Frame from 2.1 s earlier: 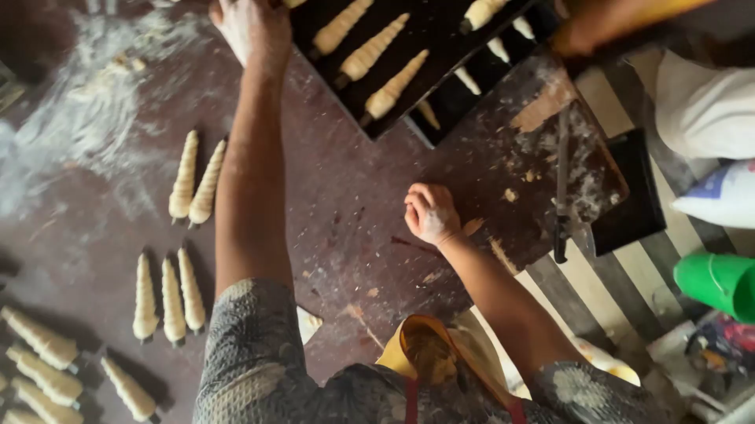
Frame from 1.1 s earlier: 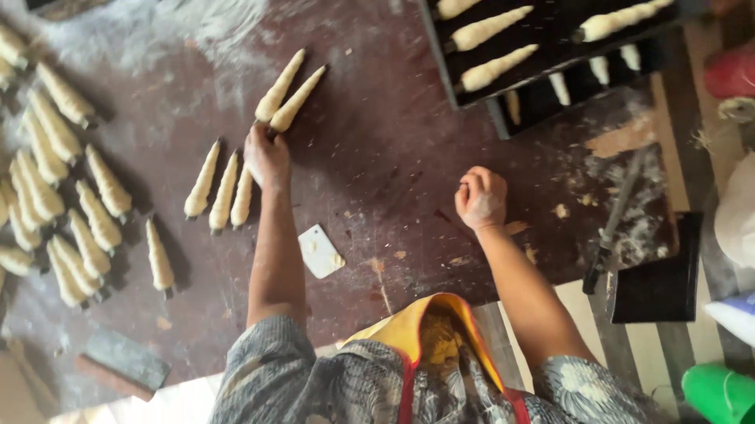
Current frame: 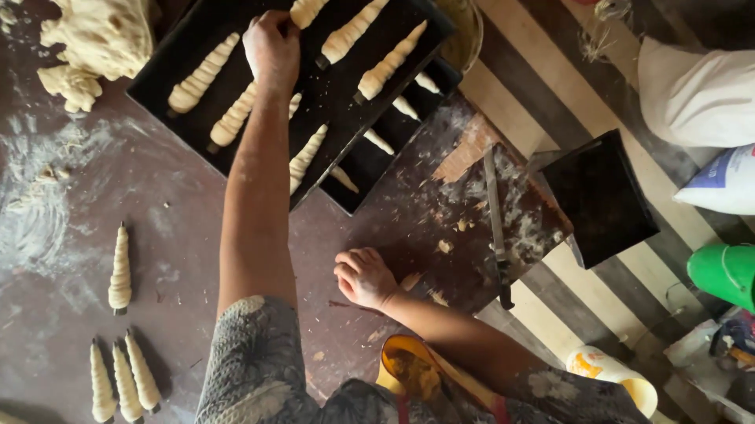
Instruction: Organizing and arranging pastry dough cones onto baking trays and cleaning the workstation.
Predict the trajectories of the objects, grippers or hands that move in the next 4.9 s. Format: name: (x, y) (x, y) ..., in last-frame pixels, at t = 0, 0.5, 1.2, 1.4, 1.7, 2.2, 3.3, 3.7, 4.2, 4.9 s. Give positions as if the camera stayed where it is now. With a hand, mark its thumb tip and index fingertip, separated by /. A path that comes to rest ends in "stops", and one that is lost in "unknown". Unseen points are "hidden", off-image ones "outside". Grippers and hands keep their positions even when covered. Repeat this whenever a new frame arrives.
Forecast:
spiral dough cone: (307, 9) hidden hidden hidden outside stops
spiral dough cone: (120, 269) (120, 269) (54, 231) (105, 111) outside hidden hidden hidden hidden hidden
black baking tray: (599, 198) (599, 198) (599, 198) (599, 198) (599, 198) (599, 198) (599, 198) (599, 198) (599, 198) (531, 319)
left hand: (293, 22)/(289, 15) (132, 208)/(114, 197) (82, 269)/(73, 273) (106, 154)/(95, 156) outside (221, 7)/outside (283, 344)/(279, 334) (389, 365)/(390, 356) (459, 392)/(465, 383) outside
right hand: (341, 276)/(341, 271) (324, 269)/(322, 267) (299, 279)/(297, 277) (293, 268)/(291, 265) (290, 262)/(287, 257) (288, 266)/(286, 260) (412, 328)/(411, 319) (484, 362)/(482, 358) (472, 397)/(470, 393) (447, 326)/(437, 327)

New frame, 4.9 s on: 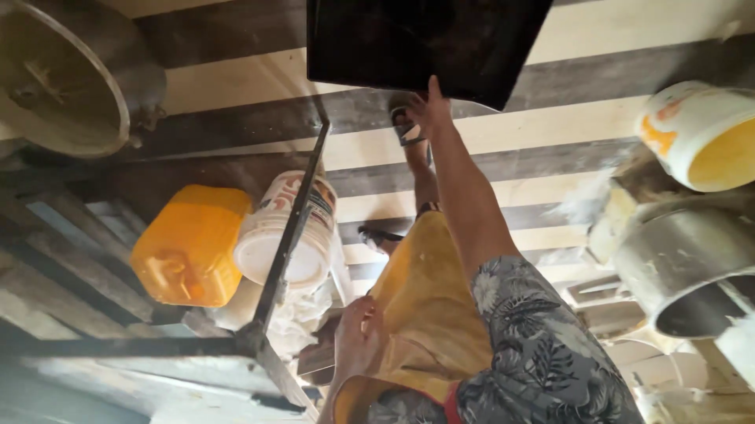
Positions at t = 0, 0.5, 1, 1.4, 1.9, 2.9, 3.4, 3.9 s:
spiral dough cone: (225, 329) (225, 329) (225, 329) (225, 329) (225, 329) (225, 329) (225, 329) (156, 269)
black baking tray: (425, 45) (451, 15) outside (453, 51) (383, 157) (224, 232) (194, 186) (163, 160)
left hand: (374, 314)/(370, 302) (375, 90)/(357, 56) (373, 111)/(362, 111) (338, 61)/(322, 64) (335, 227)/(313, 215) (297, 249)/(307, 251) (237, 313)/(241, 309) (177, 276)/(184, 274)
right hand: (431, 81)/(426, 90) (450, 166)/(453, 155) (466, 188)/(476, 179) (481, 194)/(493, 188) (513, 168)/(512, 155) (206, 190)/(194, 172) (177, 167)/(154, 155) (176, 149)/(151, 133)

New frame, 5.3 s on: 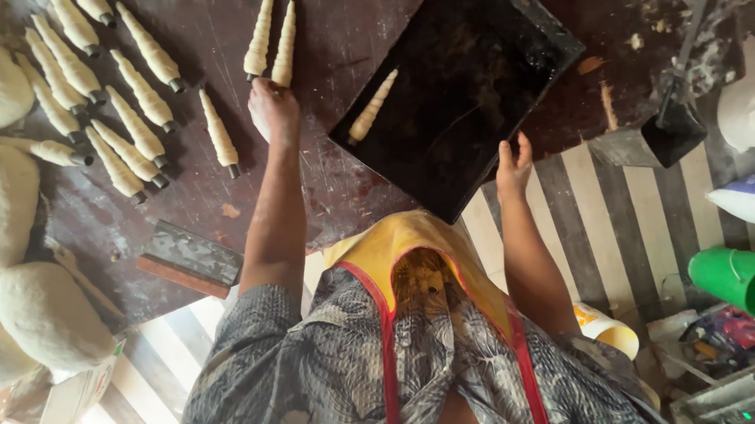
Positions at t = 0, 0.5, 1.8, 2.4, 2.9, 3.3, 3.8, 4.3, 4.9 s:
spiral dough cone: (284, 45) (389, 108) (403, 126) stops
spiral dough cone: (258, 38) (258, 38) (279, 48) (426, 141) (435, 148) stops
spiral dough cone: (218, 130) (218, 130) (218, 130) (218, 130) (218, 130) (227, 129) (323, 121) (439, 160) (415, 205)
black baking tray: (457, 94) (461, 95) (453, 96) (458, 111) (458, 111) (458, 111) (458, 111) (458, 111) (447, 116)
left hand: (286, 89)/(271, 85) (361, 141)/(355, 142) (272, 89)/(263, 91) (399, 170)/(394, 169) (335, 158)/(330, 159) (251, 170)/(234, 173) (335, 173)/(325, 174) (421, 188)/(416, 188) (424, 175)/(416, 159)
right hand: (503, 141)/(517, 129) (497, 138)/(512, 125) (492, 141)/(507, 129) (481, 133)/(498, 120) (501, 136)/(515, 124) (511, 142)/(523, 133) (494, 132)/(507, 122) (478, 130)/(489, 120) (492, 138)/(503, 128)

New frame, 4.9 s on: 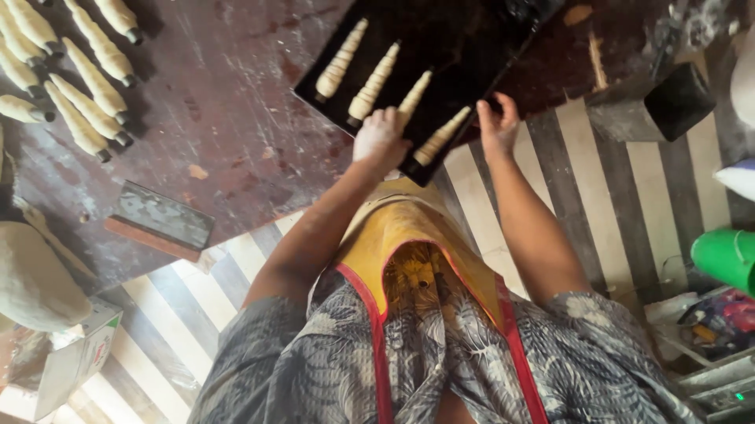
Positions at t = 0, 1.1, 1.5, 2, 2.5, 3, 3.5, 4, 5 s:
spiral dough cone: (412, 99) (363, 133) stops
spiral dough cone: (116, 14) (69, 14) outside outside outside outside stops
spiral dough cone: (99, 42) (99, 42) (99, 42) (99, 42) (99, 42) (99, 42) (130, 47) (438, 9) (423, 11)
black baking tray: (425, 65) (407, 64) (415, 71) (404, 61) (398, 67) stops
left hand: (404, 135)/(397, 118) (116, 46)/(85, 44) (122, 48)/(113, 56) (325, 23)/(317, 18) (393, 22)/(385, 19) (200, 53)/(178, 46) (172, 87)/(166, 94) (410, 42)/(404, 40) (149, 128)/(121, 126)
right hand: (480, 101)/(492, 90) (477, 128)/(493, 122) (468, 135)/(487, 122) (427, 135)/(454, 125) (502, 129)/(513, 119) (491, 116)/(499, 105) (489, 117)/(499, 105) (502, 117)/(511, 105) (475, 110)/(482, 99)

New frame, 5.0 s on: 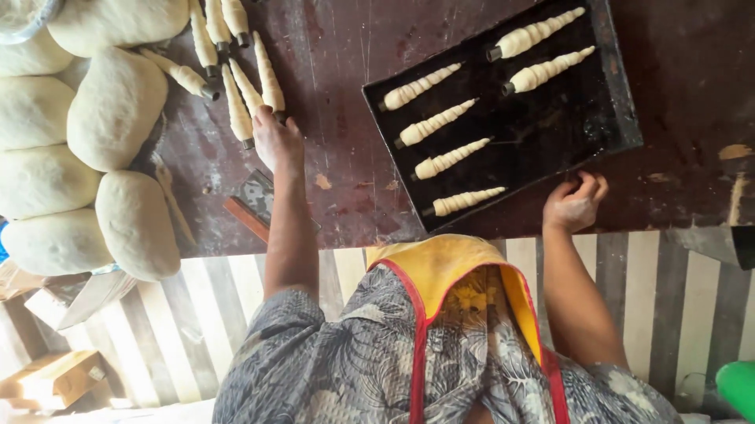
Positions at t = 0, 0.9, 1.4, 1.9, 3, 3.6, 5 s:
spiral dough cone: (268, 73) (553, 126) (574, 121) (570, 129) stops
spiral dough cone: (245, 86) (245, 86) (245, 86) (256, 93) (553, 145) (563, 152) (635, 174)
left hand: (288, 118)/(269, 111) (531, 147)/(526, 139) (534, 149)/(535, 138) (280, 127)/(260, 130) (531, 170)/(529, 165) (525, 179)/(527, 162) (551, 184)/(553, 177)
right hand: (573, 179)/(583, 171) (599, 202)/(612, 194) (589, 198)/(602, 190) (564, 185)/(572, 177) (560, 208)/(563, 204) (561, 200)/(566, 195) (562, 181)/(558, 168)

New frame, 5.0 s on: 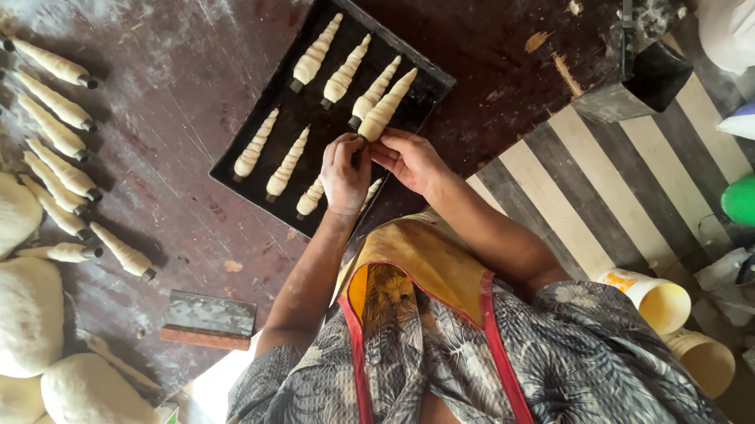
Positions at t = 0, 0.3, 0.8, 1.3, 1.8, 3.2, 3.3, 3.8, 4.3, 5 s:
spiral dough cone: (388, 105) (397, 108) (411, 111) (406, 111) outside outside outside outside outside hidden
black baking tray: (333, 118) (333, 118) (333, 118) (333, 118) (333, 118) outside outside outside outside hidden
black baking tray: hidden hidden hidden hidden outside outside outside outside outside (391, 59)
left hand: (366, 146)/(360, 141) (374, 153)/(371, 147) (384, 145)/(380, 141) (383, 152)/(381, 145) (315, 195)/(296, 190) (301, 113)/(285, 93) (310, 64)/(294, 46) outside (388, 16)/(374, 4) (337, 229)/(334, 222)
right hand: (387, 137)/(377, 130) (390, 140)/(389, 130) (417, 156)/(425, 132) (449, 165)/(445, 158) (435, 142)/(436, 130) (543, 110)/(559, 86) (569, 122)/(593, 101) (668, 115)/(737, 111) (669, 104)/(689, 98) (508, 136)/(510, 115)

